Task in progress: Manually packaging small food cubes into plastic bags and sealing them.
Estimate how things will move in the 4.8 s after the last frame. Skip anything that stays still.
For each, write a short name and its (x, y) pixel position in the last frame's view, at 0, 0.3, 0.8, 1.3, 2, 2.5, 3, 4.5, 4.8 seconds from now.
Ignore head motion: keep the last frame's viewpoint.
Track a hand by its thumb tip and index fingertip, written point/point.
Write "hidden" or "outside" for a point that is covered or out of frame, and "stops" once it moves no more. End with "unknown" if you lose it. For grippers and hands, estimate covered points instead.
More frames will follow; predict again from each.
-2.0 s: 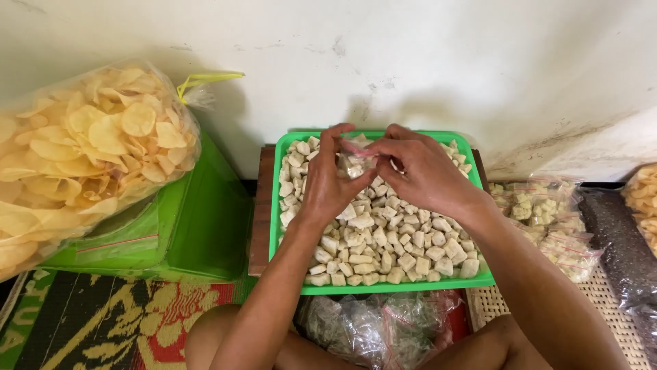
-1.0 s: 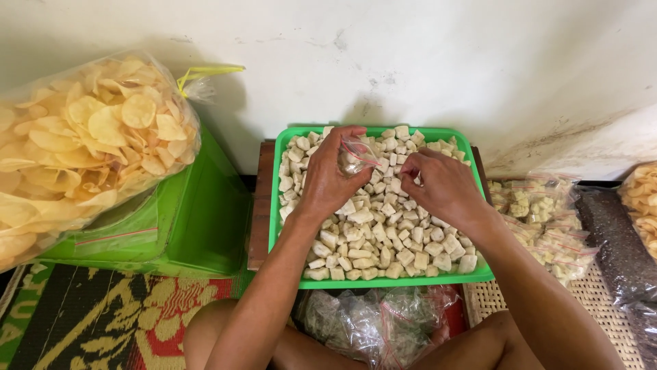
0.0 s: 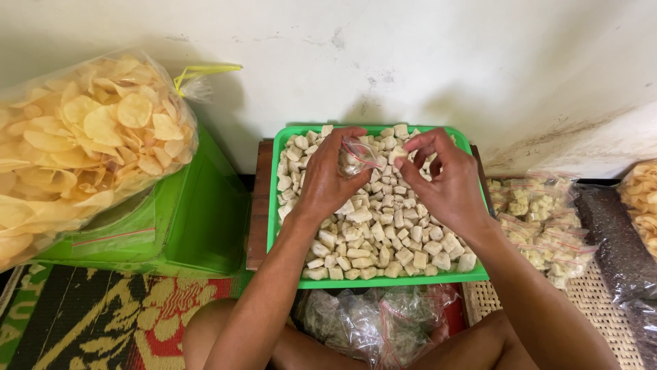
small clear zip bag of food cubes: (356, 157) (356, 159) (354, 157) (355, 147) (356, 137) (378, 155) (370, 180) (349, 169) (345, 173)
pale food cube: (398, 154) (368, 156) hidden hidden hidden hidden hidden hidden hidden
pale food cube: hidden hidden hidden hidden hidden hidden hidden (395, 161) (351, 168)
left hand: (372, 169)/(363, 133) (374, 172)/(366, 137) (370, 171)/(361, 134) (375, 165)/(358, 134) (360, 154)/(348, 121) (367, 155)/(365, 138) (378, 187)/(366, 169) (363, 178)/(358, 161) (365, 179)/(357, 159)
right hand: (399, 163)/(410, 150) (372, 160)/(376, 150) (357, 170)/(353, 155) (366, 146)/(366, 134) (382, 130)/(384, 129) (391, 138)/(385, 138) (387, 168)/(394, 169) (399, 163)/(410, 160) (355, 169)/(357, 166)

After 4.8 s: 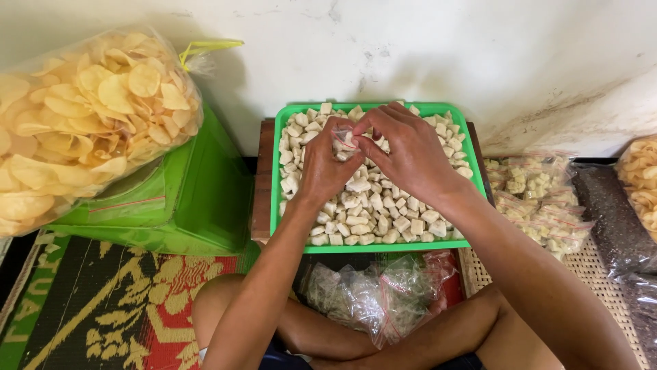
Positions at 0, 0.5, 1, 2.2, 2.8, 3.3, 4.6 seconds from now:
left hand: (365, 151)/(356, 131) (380, 159)/(357, 134) (382, 165)/(360, 131) (371, 142)/(347, 126) (360, 134)/(348, 125) (367, 139)/(354, 126) (371, 152)/(361, 128)
right hand: (354, 139)/(356, 135) (363, 138)/(361, 135) (378, 139)/(377, 139) (387, 180)/(389, 173) (385, 173)/(385, 171) (406, 131)/(400, 113) (378, 130)/(375, 130)

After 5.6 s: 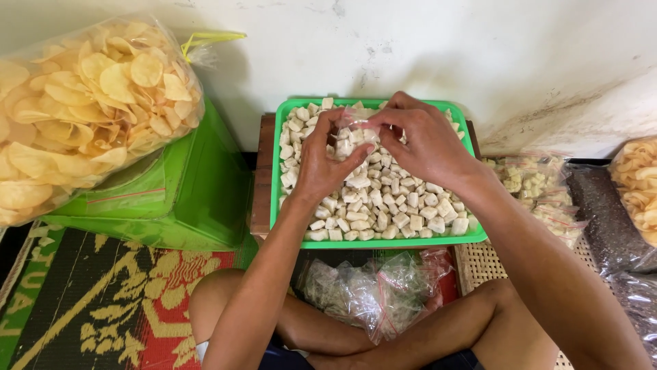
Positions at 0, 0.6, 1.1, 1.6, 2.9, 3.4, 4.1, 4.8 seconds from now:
left hand: (375, 146)/(350, 111) (380, 152)/(355, 119) (378, 153)/(357, 119) (376, 145)/(354, 113) (373, 144)/(363, 128) (373, 140)/(364, 122) (372, 138)/(359, 120) (370, 137)/(358, 117)
right hand: (382, 132)/(375, 135) (379, 132)/(361, 129) (375, 141)/(366, 139) (384, 181)/(387, 175) (373, 121)/(378, 116) (358, 125)/(353, 126) (362, 142)/(360, 134) (364, 137)/(364, 124)

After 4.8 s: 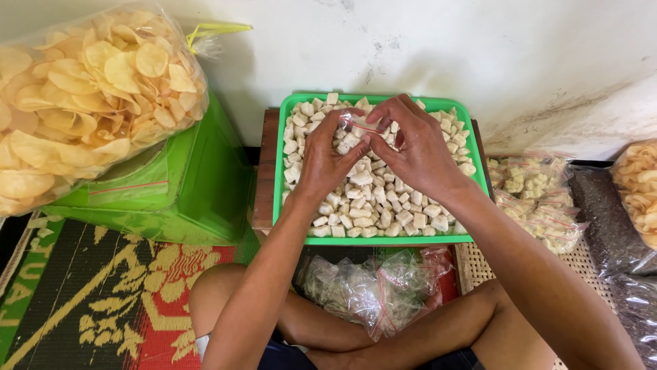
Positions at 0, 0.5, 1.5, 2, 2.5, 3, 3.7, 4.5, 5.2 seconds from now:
small clear zip bag of food cubes: (352, 135) (351, 137) (362, 132) (369, 145) (371, 145) (373, 147) (370, 147) (378, 132) (371, 128)
left hand: (374, 134)/(363, 113) (372, 135)/(365, 116) (371, 142)/(364, 121) (361, 124)/(358, 126) (365, 126)/(361, 126) (370, 128)/(365, 124) (367, 127)/(363, 125) (382, 150)/(367, 118) (366, 136)/(367, 98)
right hand: (368, 134)/(369, 120) (362, 136)/(351, 123) (383, 125)/(379, 121) (382, 126)/(387, 116) (385, 124)/(388, 117) (381, 129)/(381, 126) (379, 128)/(380, 122) (402, 117)/(402, 116) (390, 124)/(391, 121)

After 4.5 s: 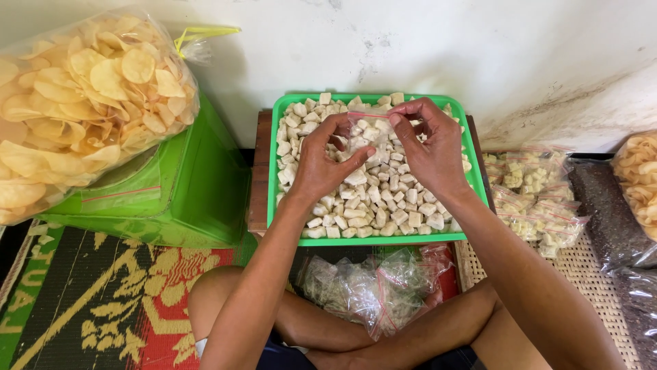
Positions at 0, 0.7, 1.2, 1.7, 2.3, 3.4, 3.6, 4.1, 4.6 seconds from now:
small clear zip bag of food cubes: (370, 132) (362, 128) (368, 126) (415, 121) (576, 205) (551, 225) stops
left hand: (374, 150)/(359, 118) (357, 137)/(357, 98) (364, 144)/(355, 98) (360, 142)/(349, 101) (341, 141)/(334, 121) unknown
right hand: (393, 116)/(393, 115) (382, 123)/(382, 121) (386, 123)/(386, 120) (449, 116)/(448, 113) (603, 204)/(595, 200) (569, 233)/(564, 215) (557, 203)/(556, 199) (421, 263)/(429, 261) (412, 266)/(419, 254)

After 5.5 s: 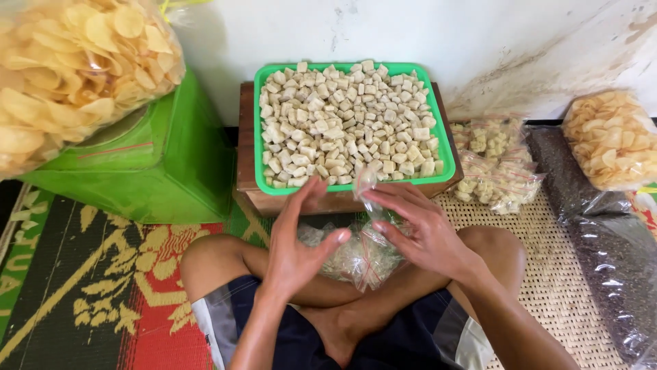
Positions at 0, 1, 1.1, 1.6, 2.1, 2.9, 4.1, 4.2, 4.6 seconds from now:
small clear zip bag: (370, 192) (353, 126) (353, 120) (322, 102) (304, 92) (273, 89) (316, 75) (317, 76) (320, 79)
pale food cube: hidden hidden hidden hidden hidden hidden (337, 115) (335, 107) (360, 84)
left hand: (346, 232)/(314, 177) (377, 145)/(370, 103) (377, 140)/(371, 100) (346, 125)/(346, 80) (320, 103)/(324, 72) (291, 81)/(278, 61) (339, 75)/(327, 61) (341, 78)/(330, 63) (345, 84)/(333, 66)
right hand: (375, 225)/(364, 195) (372, 150)/(370, 135) (371, 148)/(370, 133) (341, 128)/(322, 104) (335, 111)/(320, 88) (313, 130)/(307, 112) (338, 123)/(341, 113) (340, 112)/(341, 104) (354, 92)/(361, 76)

